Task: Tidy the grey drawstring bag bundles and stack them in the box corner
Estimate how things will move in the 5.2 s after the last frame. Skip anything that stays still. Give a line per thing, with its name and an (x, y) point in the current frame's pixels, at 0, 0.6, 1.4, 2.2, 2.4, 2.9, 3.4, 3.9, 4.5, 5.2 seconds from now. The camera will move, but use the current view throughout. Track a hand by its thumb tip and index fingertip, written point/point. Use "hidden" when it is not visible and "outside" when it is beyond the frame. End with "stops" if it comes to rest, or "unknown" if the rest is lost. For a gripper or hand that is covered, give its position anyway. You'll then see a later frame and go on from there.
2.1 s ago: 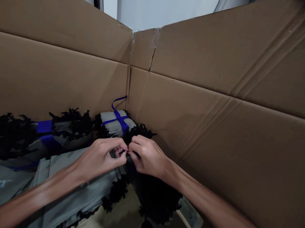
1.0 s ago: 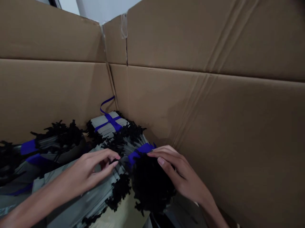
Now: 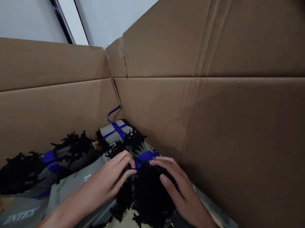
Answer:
left hand: (133, 170)/(135, 171) (139, 160)/(137, 164) (139, 160)/(138, 159) (136, 172)/(140, 170) (135, 172)/(140, 171) (133, 174)/(138, 173) (135, 173)/(140, 173) (135, 166)/(136, 176) (138, 172)/(138, 162) (136, 174)/(138, 174)
right hand: (161, 175)/(151, 165) (147, 167)/(144, 162) (145, 168)/(143, 166) (141, 172)/(139, 172) (141, 173)/(140, 175) (140, 174)/(139, 175) (141, 175)/(139, 172) (143, 171)/(138, 173) (145, 169)/(140, 176) (147, 168)/(142, 174)

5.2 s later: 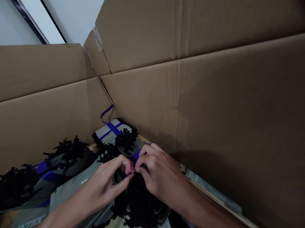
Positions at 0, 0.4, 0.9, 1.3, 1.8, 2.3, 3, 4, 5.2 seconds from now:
left hand: (129, 173)/(130, 174) (129, 173)/(128, 176) (130, 172)/(135, 172) (131, 171)/(136, 171) (131, 170)/(135, 171) (128, 171)/(134, 173) (128, 179)/(132, 180) (128, 173)/(134, 174) (139, 175)/(138, 174)
right hand: (140, 166)/(135, 173) (144, 166)/(136, 174) (144, 166)/(137, 170) (142, 165)/(137, 170) (141, 166)/(136, 168) (141, 168)/(137, 172) (139, 169)/(136, 174) (141, 167)/(136, 170) (145, 177)/(139, 179)

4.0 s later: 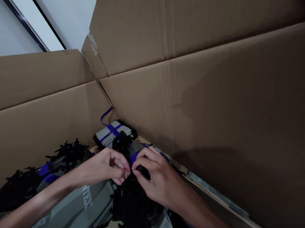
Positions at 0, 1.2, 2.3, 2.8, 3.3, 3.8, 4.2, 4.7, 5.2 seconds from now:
grey drawstring bag bundle with blue strap and black cords: (141, 177) (137, 175) (130, 177) (131, 177) (132, 177) stops
left hand: (124, 175)/(130, 177) (134, 177)/(134, 176) (133, 180)/(136, 178) (124, 186)/(117, 181) (126, 181)/(125, 184) (122, 180)/(122, 181) (121, 180)/(119, 182) (121, 183)/(122, 185) (123, 180)/(124, 182)
right hand: (136, 169)/(131, 172) (141, 179)/(135, 181) (135, 182)/(131, 180) (135, 185)/(131, 184) (133, 185)/(130, 181) (132, 185)/(131, 183) (132, 186)/(129, 182) (132, 182)/(131, 183) (135, 183)/(130, 183)

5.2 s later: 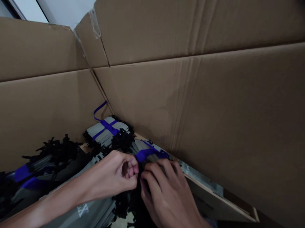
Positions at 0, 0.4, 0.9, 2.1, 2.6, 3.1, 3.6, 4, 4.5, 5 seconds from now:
left hand: (132, 177)/(133, 179) (132, 179)/(133, 180) (133, 181)/(134, 177) (127, 176)/(134, 164) (128, 179)/(129, 172) (127, 179)/(128, 171) (133, 178)/(126, 172) (134, 178)/(128, 170) (134, 177)/(127, 170) (129, 183)/(131, 179)
right hand: (146, 178)/(142, 179) (146, 178)/(141, 177) (143, 178)/(139, 175) (138, 181)/(138, 183) (138, 182)/(136, 179) (141, 179)/(136, 175) (143, 177)/(139, 179) (144, 178)/(140, 179) stops

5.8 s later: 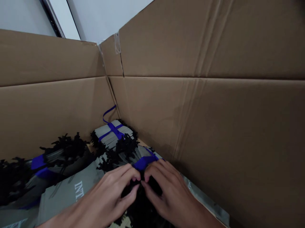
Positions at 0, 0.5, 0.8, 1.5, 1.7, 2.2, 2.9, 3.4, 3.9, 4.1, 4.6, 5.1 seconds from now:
grey drawstring bag bundle with blue strap and black cords: (143, 178) (145, 179) (144, 179) (144, 180) (144, 179) (143, 179) (143, 181) (143, 183) stops
left hand: (136, 186)/(140, 185) (136, 175)/(138, 178) (136, 173)/(138, 180) (136, 179)/(138, 173) (135, 180)/(135, 172) (133, 188)/(129, 175) (133, 184)/(137, 179) (129, 192)/(136, 191) (126, 189)/(133, 189) (128, 192)/(136, 187) (126, 189)/(127, 192) (129, 191)/(127, 193)
right hand: (147, 180)/(146, 184) (145, 178)/(141, 174) (145, 177)/(140, 172) (144, 181)/(141, 176) (145, 182)/(142, 178) (144, 184)/(143, 182) (144, 186)/(142, 180) (141, 191)/(136, 187) (138, 188)/(136, 190) (140, 185)/(137, 189) (139, 186)/(137, 192) (134, 187)/(133, 189)

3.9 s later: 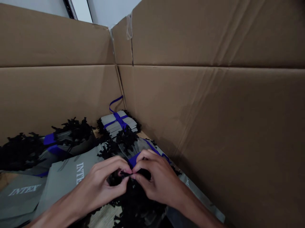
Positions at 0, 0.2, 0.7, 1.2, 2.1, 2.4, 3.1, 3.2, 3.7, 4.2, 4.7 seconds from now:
grey drawstring bag bundle with blue strap and black cords: (140, 172) (140, 173) (140, 173) (140, 173) (139, 174) (138, 174) (135, 178) (134, 178) (139, 175) (137, 174) (145, 163)
left hand: (124, 175)/(130, 175) (126, 178)/(134, 174) (124, 175)/(125, 177) (126, 177)/(124, 178) (129, 173)/(120, 186) (130, 169)/(120, 183) (108, 209)/(114, 191) (110, 210)/(121, 183) (118, 195)/(131, 178) (121, 197)/(131, 173) (129, 175)/(142, 163)
right hand: (135, 175)/(133, 177) (137, 173)/(134, 176) (136, 173)/(134, 178) (132, 174)/(131, 176) (133, 174)/(134, 182) (134, 173)/(133, 181) (136, 169)/(136, 177) (137, 168)/(133, 171) (146, 208)/(148, 168) (155, 180)/(150, 165) (165, 165)/(157, 153)

